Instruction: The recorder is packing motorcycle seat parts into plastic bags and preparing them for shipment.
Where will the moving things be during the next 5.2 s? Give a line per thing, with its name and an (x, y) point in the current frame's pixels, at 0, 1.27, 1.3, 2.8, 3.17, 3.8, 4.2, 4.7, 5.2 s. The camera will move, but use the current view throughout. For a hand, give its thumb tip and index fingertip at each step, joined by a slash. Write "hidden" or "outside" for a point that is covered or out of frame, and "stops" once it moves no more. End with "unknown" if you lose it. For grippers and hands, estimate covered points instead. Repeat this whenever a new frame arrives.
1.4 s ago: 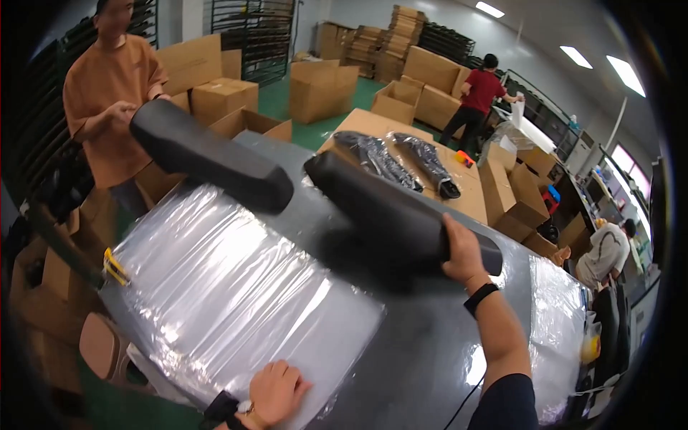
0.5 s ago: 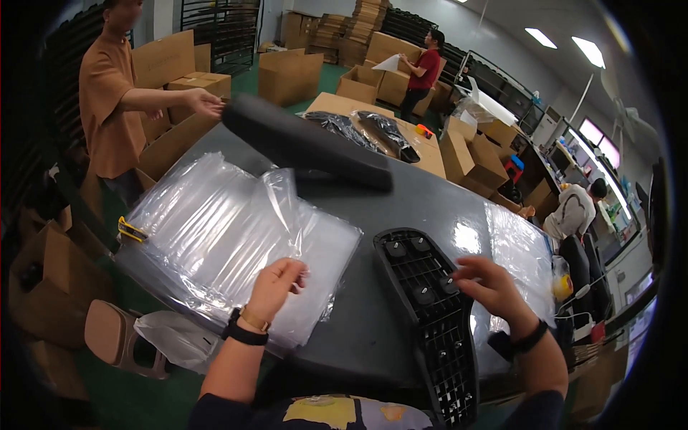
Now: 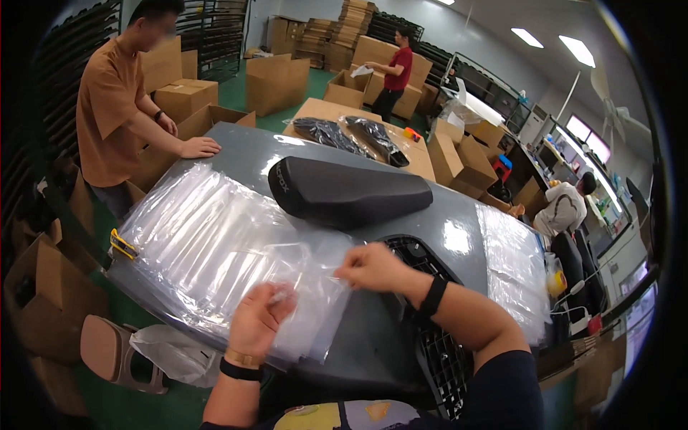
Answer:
black motorcycle seat: (432, 322) (432, 322) (432, 322) (492, 254) (494, 241) stops
black motorcycle seat: (346, 193) (346, 193) (346, 193) (346, 193) (346, 193) (396, 259) (435, 321) (418, 298) (418, 298)
clear plastic bag: (263, 263) (380, 203) (382, 203) (492, 240) (491, 227) stops
clear plastic bag: hidden hidden hidden (235, 258) (235, 258) (235, 258) (240, 255) (244, 260) (255, 263)
left hand: (263, 287)/(280, 288) (369, 250)/(360, 259) (369, 250)/(361, 259) (361, 302)/(357, 289) (326, 314)/(313, 309) (331, 304)/(320, 301) (337, 293)/(323, 293) (313, 279)/(315, 283) (211, 245)/(220, 251)
right hand: (336, 273)/(345, 277) (422, 263)/(423, 262) (423, 264)/(423, 259) (499, 310)/(507, 304) (385, 222)/(376, 187) (427, 254)/(425, 250) (463, 339)/(459, 332) (364, 274)/(366, 264) (318, 261)/(330, 208)

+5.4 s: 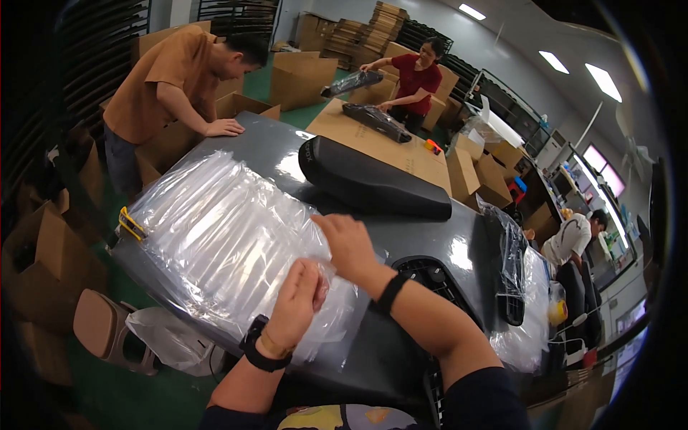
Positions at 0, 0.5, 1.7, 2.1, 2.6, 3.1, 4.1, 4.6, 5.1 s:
black motorcycle seat: (506, 266) (506, 266) (506, 266) (506, 266) (506, 266) (506, 266) (506, 271) (497, 252) (409, 152)
black motorcycle seat: (435, 312) (435, 312) (442, 331) (459, 330) (462, 332) (497, 268) (419, 143) stops
clear plastic bag: (505, 249) (505, 249) (505, 249) (505, 249) (505, 249) (505, 249) (505, 256) (494, 240) (399, 146)
clear plastic bag: (258, 253) (273, 258) (385, 232) (464, 267) (473, 299) (497, 255) (416, 139) stops
clear plastic bag: hidden hidden hidden (277, 258) (277, 258) (277, 258) (277, 258) (286, 251) (295, 243)
left hand: (306, 262)/(314, 277) (344, 293)/(330, 294) (396, 272)/(382, 278) (445, 292)/(442, 288) (471, 390)/(487, 384) (365, 308)/(355, 295) (368, 320)/(358, 315) (343, 295)/(342, 308) (360, 306)/(354, 317)
right hand: (322, 252)/(325, 217) (344, 276)/(331, 239) (446, 272)/(448, 269) (474, 344)/(467, 353) (422, 425)/(415, 416) (487, 335)/(478, 333) (506, 324)/(497, 331) (501, 299)/(499, 301) (433, 180)/(441, 166)

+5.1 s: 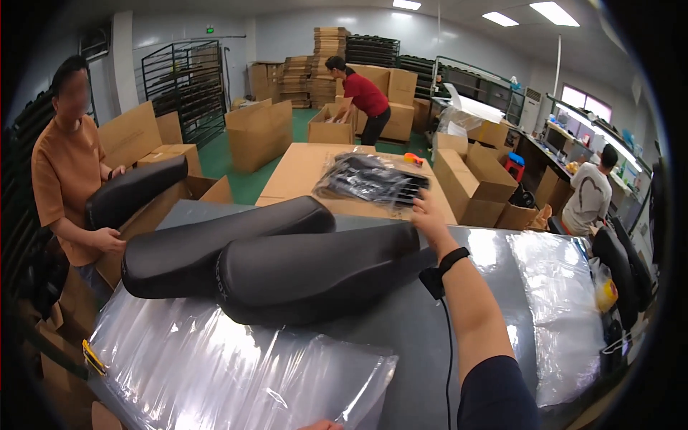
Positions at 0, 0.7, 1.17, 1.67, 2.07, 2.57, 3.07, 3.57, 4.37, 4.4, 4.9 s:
black motorcycle seat: (376, 183) (323, 186) stops
black motorcycle seat: (317, 274) (347, 255) (479, 400) (476, 397) (476, 397) (476, 397) (481, 381) (491, 415) (526, 384) (526, 384) (501, 425)
clear plastic bag: (363, 180) (316, 184) stops
clear plastic bag: (237, 371) (215, 381) (192, 393) (205, 424) (311, 358) (376, 260) (419, 262) (515, 348) (560, 325) (557, 331) (527, 344)
left hand: (338, 428)/outside (353, 429)/(348, 428) (337, 411)/(329, 409) outside (296, 384)/(292, 383) (424, 316)/(411, 318) (439, 323)/(431, 306) (464, 412)/(477, 400) (558, 421)/(566, 406) outside/(561, 418) (517, 386)/(504, 388)
right hand: (410, 218)/(415, 192) (429, 271)/(414, 238) (518, 409)/(519, 386) (362, 399)/(342, 395) (463, 287)/(460, 291) (480, 295)/(486, 298) (501, 288)/(504, 290) outside outside outside outside

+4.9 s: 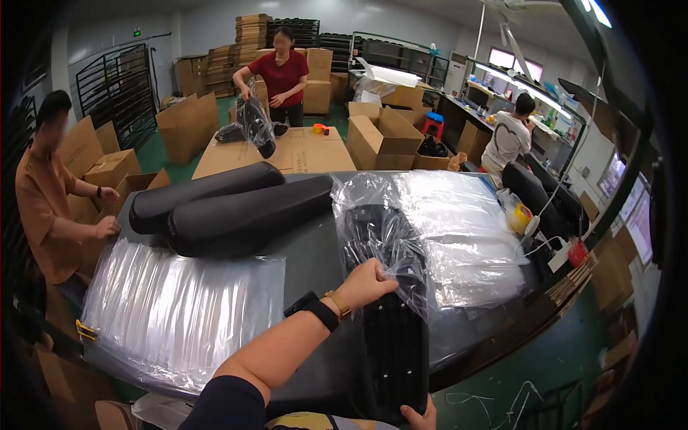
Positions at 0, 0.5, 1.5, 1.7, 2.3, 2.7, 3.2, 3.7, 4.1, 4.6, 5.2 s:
black motorcycle seat: (389, 312) (389, 317) (402, 285) (422, 258) (428, 212) stops
black motorcycle seat: (253, 217) (253, 217) (253, 217) (253, 217) (253, 217) (233, 218) (360, 313) (334, 294) stops
clear plastic bag: (382, 236) (380, 237) (402, 269) (412, 245) (423, 200) stops
clear plastic bag: (185, 312) (185, 312) (185, 312) (185, 312) (185, 312) (185, 312) (180, 311) (185, 312) (204, 318) (180, 311) (207, 306)
left hand: (394, 277)/(382, 279) (399, 273)/(388, 262) (430, 379)/(440, 367) (393, 366)/(405, 345) (286, 340)/(270, 337) (282, 336)/(272, 336) (266, 318)/(264, 319) (250, 318)/(256, 318) (177, 313)/(180, 308) (204, 317)/(203, 320) (102, 289)/(105, 281)
right hand: (403, 407)/(413, 388) (404, 412)/(414, 391) (414, 374)/(412, 364) (436, 319)/(438, 311) (298, 233)/(278, 203) (295, 225)/(280, 199) (402, 317)/(397, 311) (290, 303)/(293, 290) (269, 311)/(279, 313) (220, 277)/(208, 257) (206, 240)/(210, 244)

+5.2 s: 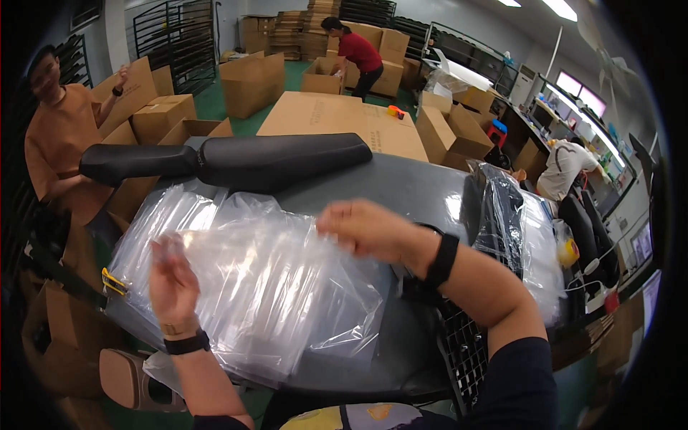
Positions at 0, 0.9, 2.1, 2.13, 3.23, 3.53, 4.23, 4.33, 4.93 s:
black motorcycle seat: (451, 322) (451, 322) (444, 314) (445, 315) (438, 301) (431, 300) (433, 214) (419, 178) (360, 132)
clear plastic bag: (269, 279) (363, 185) (426, 225) (427, 224) (425, 238) (420, 251) (425, 193) (412, 164) (357, 130)
clear plastic bag: hidden (233, 277) (233, 277) (233, 277) (233, 277) (233, 277) (233, 277) (242, 274) (251, 271)
left hand: (147, 251)/(154, 242) (391, 235)/(372, 247) (460, 291)/(464, 279) (465, 290)/(468, 279) (458, 307)/(468, 296) (476, 324)/(482, 310) (367, 319)/(369, 302) (354, 317)/(352, 311) (351, 321)/(352, 318)
right hand: (322, 216)/(323, 220) (427, 242)/(429, 243) (436, 409)/(434, 400) (433, 408)/(434, 395) (449, 395)/(451, 384) (432, 398)/(430, 388) (466, 266)/(464, 262) (447, 214)/(448, 208) (485, 280)/(471, 285)

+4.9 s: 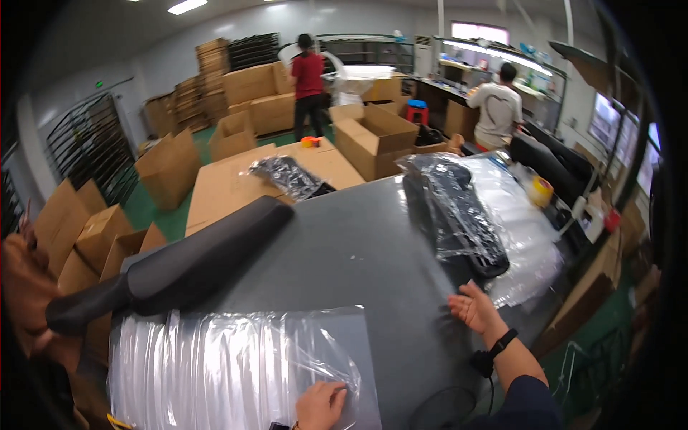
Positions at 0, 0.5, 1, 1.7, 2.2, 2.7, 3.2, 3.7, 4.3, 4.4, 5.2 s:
black motorcycle seat: (462, 217) (457, 219) (350, 184) (211, 205) stops
black motorcycle seat: (210, 258) (210, 258) (210, 258) (210, 258) (274, 249) (456, 327) (439, 360) (431, 344) (431, 344) (431, 344) (434, 338)
clear plastic bag: (454, 206) (449, 208) (338, 180) (209, 204) stops
clear plastic bag: (237, 371) (229, 373) (230, 374) (235, 382) (235, 382) (235, 382) (223, 382) (246, 381) (281, 279) (265, 270) (330, 269)
left hand: (345, 394)/(345, 390) (343, 392)/(339, 388) (351, 396)/(347, 394) (360, 399)/(355, 395) (371, 393)/(352, 385) (365, 385)/(349, 389) (318, 386)/(321, 389) (254, 403)/(259, 405) (269, 339)/(258, 357) (297, 309)/(292, 317) (385, 321)/(383, 305)
right hand: (471, 280)/(459, 289) (482, 269)/(474, 272) (408, 209)/(399, 211) (256, 240)/(225, 225) (329, 239)/(317, 221) (504, 359)/(489, 349) (468, 329)/(456, 306) (315, 361)/(326, 355) (341, 199)/(340, 196) (361, 239)/(369, 227) (433, 250)/(440, 267)

